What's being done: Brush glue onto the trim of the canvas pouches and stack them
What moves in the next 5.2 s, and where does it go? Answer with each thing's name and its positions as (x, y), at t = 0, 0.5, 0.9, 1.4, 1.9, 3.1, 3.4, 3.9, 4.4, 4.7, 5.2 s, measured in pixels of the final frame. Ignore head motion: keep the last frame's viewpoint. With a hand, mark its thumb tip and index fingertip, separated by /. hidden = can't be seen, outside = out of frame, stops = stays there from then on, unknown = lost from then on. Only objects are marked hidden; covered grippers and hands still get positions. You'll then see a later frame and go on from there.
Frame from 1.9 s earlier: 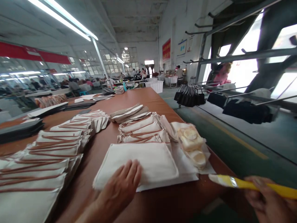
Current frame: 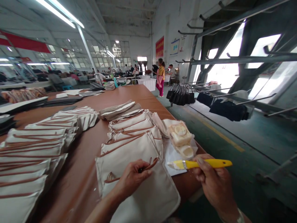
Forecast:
yellow-handled glue brush: (200, 164) (189, 156) (195, 157) (207, 167) (186, 169) (214, 168) (218, 168) (214, 171) (210, 175) (197, 168) (181, 165)
cream canvas pouch with brown trim: (146, 195) (148, 202) (149, 201) (137, 185) (126, 187) (119, 175) (117, 179) (121, 181) (123, 184) (123, 192) (138, 218)
left hand: (153, 171)/(149, 176) (155, 179)/(151, 185) (154, 182)/(153, 187) (155, 190)/(157, 187) (157, 197)/(160, 186) (91, 164)/(98, 167) (108, 154)/(109, 153) (118, 155)/(120, 155) (126, 146)/(124, 148) (136, 153)/(136, 153) (156, 182)/(160, 180)
right hand: (200, 160)/(195, 162) (188, 151)/(185, 157) (193, 152)/(188, 156) (194, 162)/(191, 167) (184, 165)/(184, 174) unknown

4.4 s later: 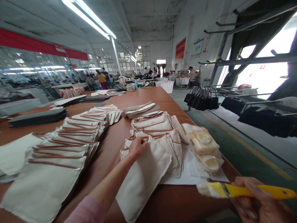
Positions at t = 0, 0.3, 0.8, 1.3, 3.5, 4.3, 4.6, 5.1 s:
yellow-handled glue brush: (246, 191) (230, 179) (210, 172) (213, 170) hidden (265, 179) (228, 161) (226, 163)
cream canvas pouch with brown trim: (144, 177) (145, 184) (164, 210) (167, 218) outside (69, 184) stops
cream canvas pouch with brown trim: (170, 151) (170, 151) (170, 151) (170, 151) (170, 151) (151, 158) (154, 156) (151, 155)
left hand: (147, 142)/(145, 144) (156, 151)/(156, 151) (180, 182)/(183, 182) (181, 189)/(185, 192) (56, 176)/(56, 174) (157, 140)/(156, 138) (158, 141)/(157, 138) (158, 143)/(156, 144)
right hand: (243, 180)/(241, 189) (230, 174)/(228, 180) (208, 162)/(205, 169) (214, 163)/(210, 169) unknown

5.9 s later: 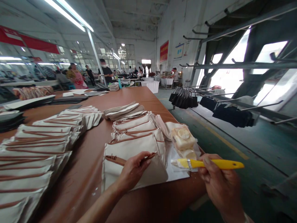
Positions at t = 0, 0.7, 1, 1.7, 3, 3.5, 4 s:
yellow-handled glue brush: (207, 164) (199, 165) (194, 177) (192, 176) (243, 175) (203, 173) (174, 172)
cream canvas pouch with brown trim: (137, 172) (151, 210) (145, 200) (134, 191) (107, 199) (103, 216) outside
left hand: (151, 161)/(152, 159) (155, 180)/(156, 181) (157, 186)/(158, 187) (160, 202)/(162, 195) unknown
right hand: (203, 161)/(198, 160) (194, 161)/(190, 164) (190, 172)/(186, 175) (187, 173)/(184, 179) (242, 165)/(246, 181) unknown

